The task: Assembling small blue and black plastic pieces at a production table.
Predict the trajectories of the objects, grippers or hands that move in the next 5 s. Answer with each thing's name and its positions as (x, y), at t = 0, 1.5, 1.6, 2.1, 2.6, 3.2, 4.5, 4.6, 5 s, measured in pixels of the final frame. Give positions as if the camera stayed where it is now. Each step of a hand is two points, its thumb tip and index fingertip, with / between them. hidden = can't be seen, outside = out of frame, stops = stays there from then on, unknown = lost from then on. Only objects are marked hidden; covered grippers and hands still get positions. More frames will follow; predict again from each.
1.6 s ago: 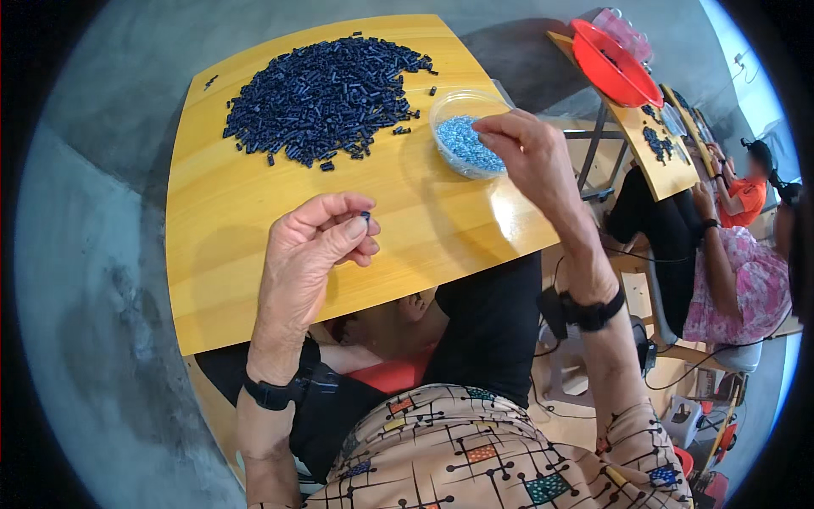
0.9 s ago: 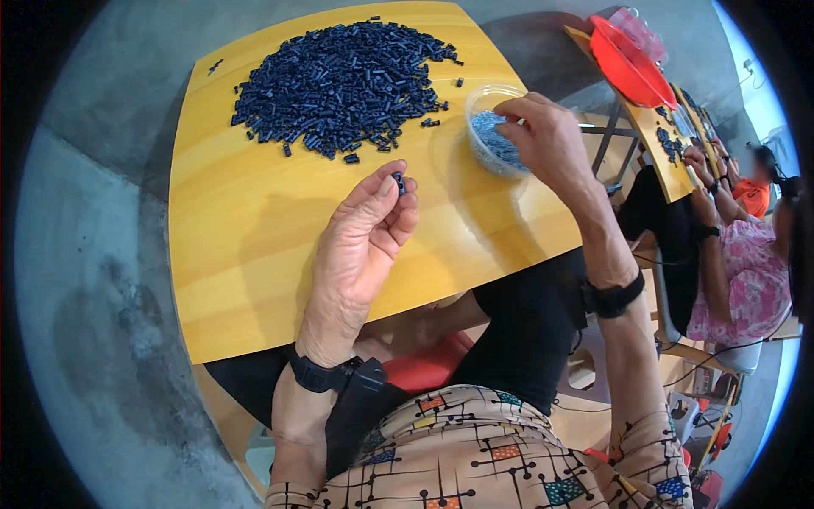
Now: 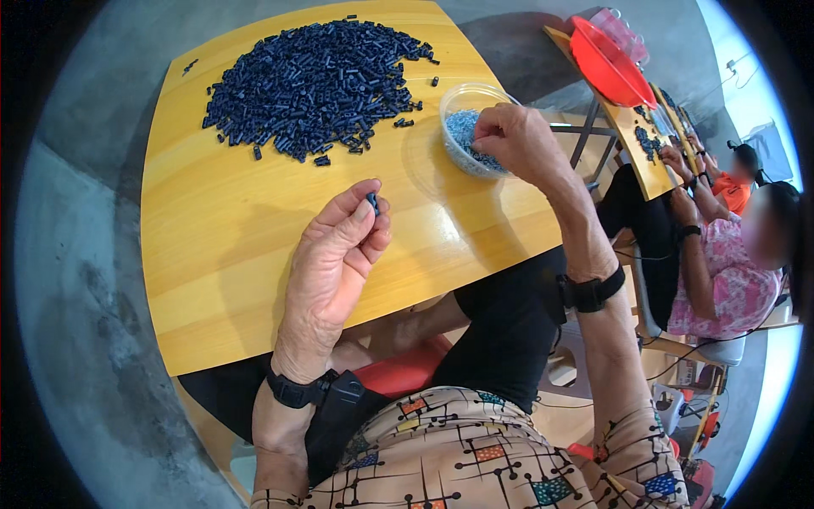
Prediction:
dark blue plastic cap: (373, 204) (376, 246) (375, 249) (356, 252) (348, 242) (387, 265) (399, 280) stops
small light blue insert: hidden (413, 233) (405, 243) (397, 258) (394, 250) (401, 257) (402, 272) (402, 273) (403, 278)
left hand: (359, 209)/(373, 186) (378, 263)/(375, 227) (375, 265)/(371, 234) (327, 244)/(353, 232) (321, 238)/(339, 234) (381, 271)/(382, 255) (388, 275)/(394, 266) (386, 274)/(392, 265) (380, 275)/(391, 269)
right hand: (481, 144)/(479, 135) (427, 214)/(405, 212) (419, 223)/(397, 222) (412, 238)/(390, 237) (408, 231)/(389, 230) (411, 240)/(398, 234) (406, 264)/(391, 256) (411, 266)/(392, 259) (422, 261)/(391, 257)

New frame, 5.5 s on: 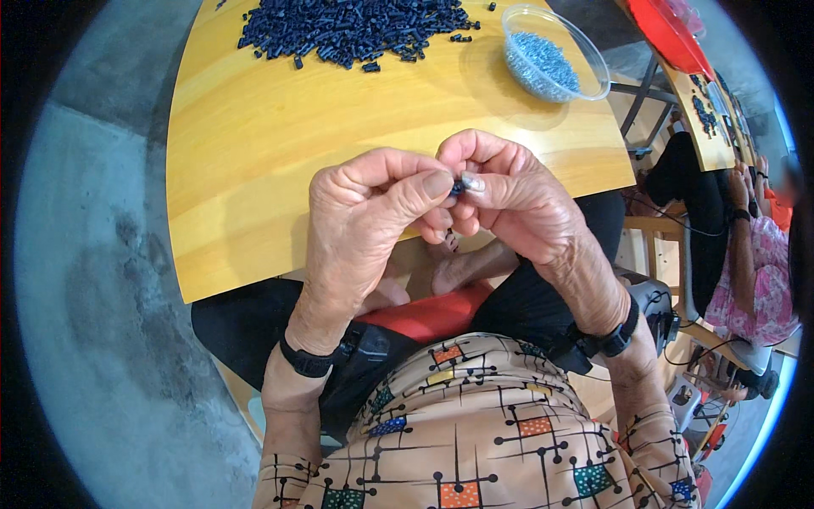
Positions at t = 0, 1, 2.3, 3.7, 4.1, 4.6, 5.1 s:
dark blue plastic cap: (455, 187) (448, 185) (432, 164) (434, 148) (392, 128) (382, 131) (394, 148)
small light blue insert: (455, 183) (451, 184) (434, 163) (437, 148) (395, 127) (385, 129) (400, 148)
dark blue plastic stem piece: hidden hidden hidden (428, 39) (431, 79) (427, 113) (421, 138)
left hand: (440, 175)/(444, 172) (442, 190)/(446, 175) (422, 166)/(435, 157) (420, 155)/(430, 146) (374, 137)/(390, 124) (367, 141)/(381, 127) (385, 158)/(390, 139)
right hand: (468, 172)/(443, 163) (491, 149)/(482, 133) (541, 39)/(540, 27) (442, 45)/(433, 39) (431, 88)/(421, 67) (430, 117)/(420, 99) (437, 148)/(414, 125)

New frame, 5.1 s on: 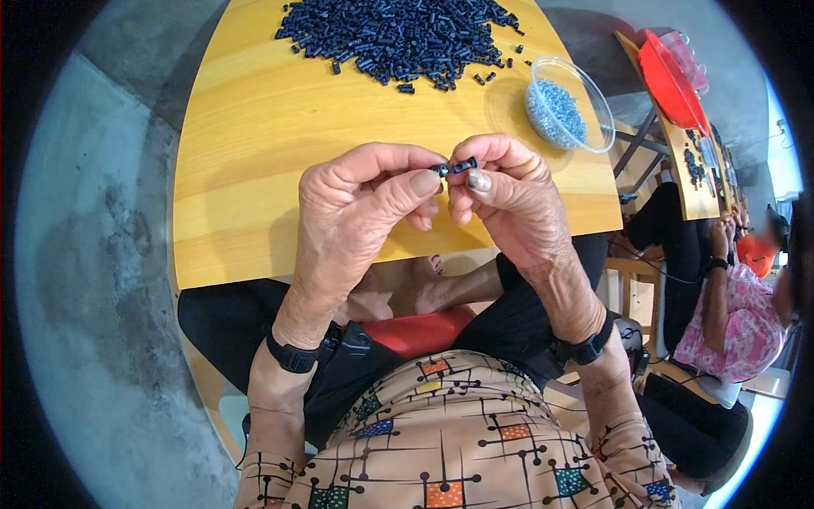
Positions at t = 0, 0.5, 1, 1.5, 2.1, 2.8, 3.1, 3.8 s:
dark blue plastic cap: (439, 169) (440, 173) (442, 176) (447, 182) (451, 187) (445, 190) (449, 196) (461, 218)
dark blue plastic stem piece: (464, 165) (464, 170) (465, 172) (461, 176) (462, 186) (460, 190) (462, 198) (469, 218)
left hand: (431, 177)/(435, 161) (432, 181)/(435, 162) (432, 184)/(436, 164) (434, 191)/(435, 174) (438, 190)/(445, 179) (431, 189)/(439, 179) (435, 192)/(443, 183) (450, 208)/(456, 200)
right hand: (478, 177)/(459, 152) (472, 182)/(460, 154) (467, 185)/(461, 157) (461, 186)/(457, 165) (457, 193)/(456, 172) (469, 186)/(446, 166) (475, 190)/(436, 162) (479, 213)/(440, 178)

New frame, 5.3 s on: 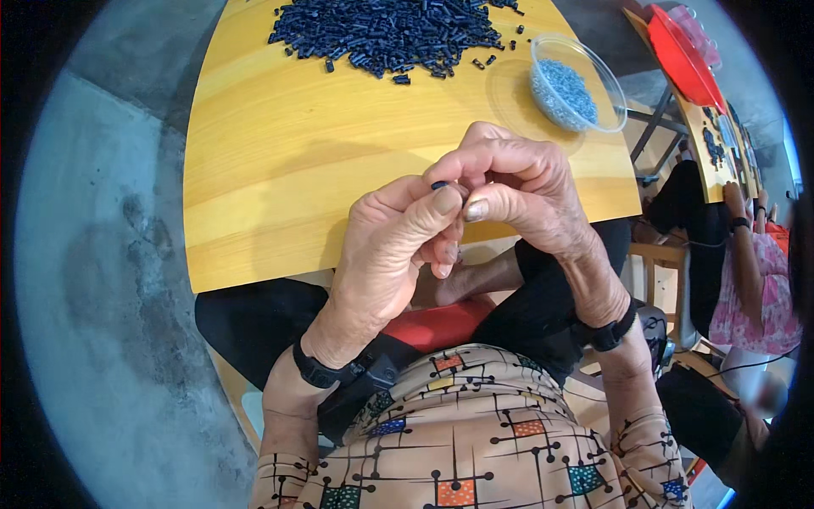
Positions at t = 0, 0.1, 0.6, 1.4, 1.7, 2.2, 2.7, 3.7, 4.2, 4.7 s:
dark blue plastic cap: (439, 186) (437, 186) (446, 193) (468, 217) (551, 176) (627, 140) (664, 123) hidden hidden hidden
left hand: (441, 188)/(459, 203) (439, 183)/(458, 199) (441, 195)/(465, 205) (455, 215)/(480, 226) (439, 204)/(457, 218) (477, 211)/(491, 227) (509, 201)/(524, 188) (359, 96)/(365, 71) (279, 73)/(278, 63) (309, 40)/(302, 32)
right hand: (464, 212)/(439, 174) (460, 217)/(437, 179) (462, 254)/(424, 190) (462, 258)/(440, 225) (449, 227)/(430, 212) (484, 233)/(462, 217) (667, 124)/(653, 104) (495, 148)/(482, 120) (444, 133)/(434, 114) (439, 128)/(429, 108)

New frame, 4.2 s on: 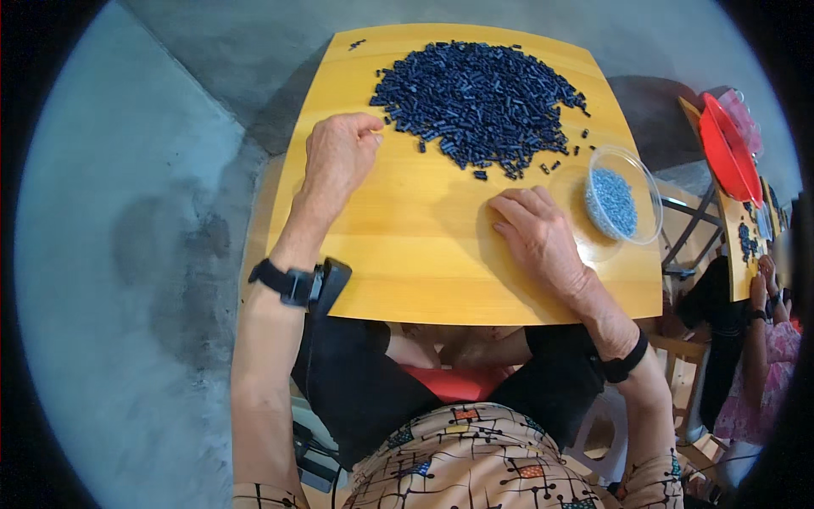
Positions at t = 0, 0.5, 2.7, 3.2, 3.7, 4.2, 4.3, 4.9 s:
dark blue plastic cap: hidden hidden (517, 257) (513, 236) (509, 220) (485, 233) (480, 235) (472, 238)
left hand: (374, 138)/(374, 127) (403, 111)/(398, 101) (375, 274)/(368, 257) (448, 204)/(449, 194) (478, 230)/(477, 220) (488, 241)/(486, 237) (478, 233)/(480, 230) (467, 229)/(473, 230)
right hand: (505, 227)/(500, 209) (501, 221)/(497, 203) (519, 267)/(520, 244) (499, 228)/(499, 218) (507, 234)/(508, 202) (513, 256)/(511, 220) (522, 245)/(522, 215) (572, 214)/(577, 198)

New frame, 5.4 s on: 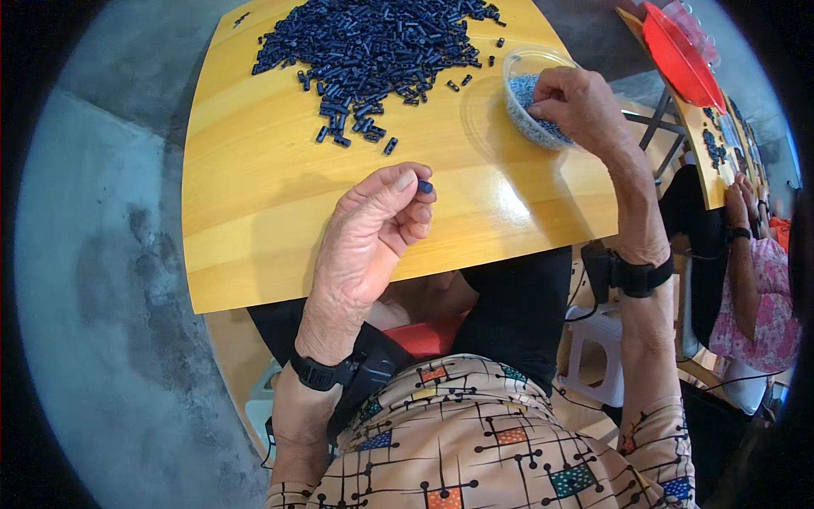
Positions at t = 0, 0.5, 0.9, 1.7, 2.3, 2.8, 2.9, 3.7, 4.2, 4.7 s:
dark blue plastic cap: (425, 187) (427, 193) (466, 192) (493, 169) (470, 199) (469, 215) (470, 216) (457, 208) (469, 206) (457, 202)
small light blue insert: hidden hidden (545, 89) (552, 131) (491, 193) (486, 215) (487, 215) (493, 219) (477, 222) (462, 224)
left hand: (396, 176)/(419, 176) (411, 181)/(427, 178) (461, 191)/(476, 174) (492, 185)/(493, 163) (471, 213)/(471, 190) (468, 228)/(468, 207) (466, 229)/(468, 207) (455, 218)/(454, 199) (466, 218)/(468, 201) (458, 213)/(462, 196)
right hand: (541, 107)/(541, 97) (546, 91)/(545, 91) (555, 88)/(547, 83) (566, 132)/(542, 118) (503, 188)/(485, 178) (496, 208)/(481, 193) (498, 209)/(482, 196) (509, 219)/(486, 206) (488, 218)/(471, 200) (473, 232)/(468, 216)

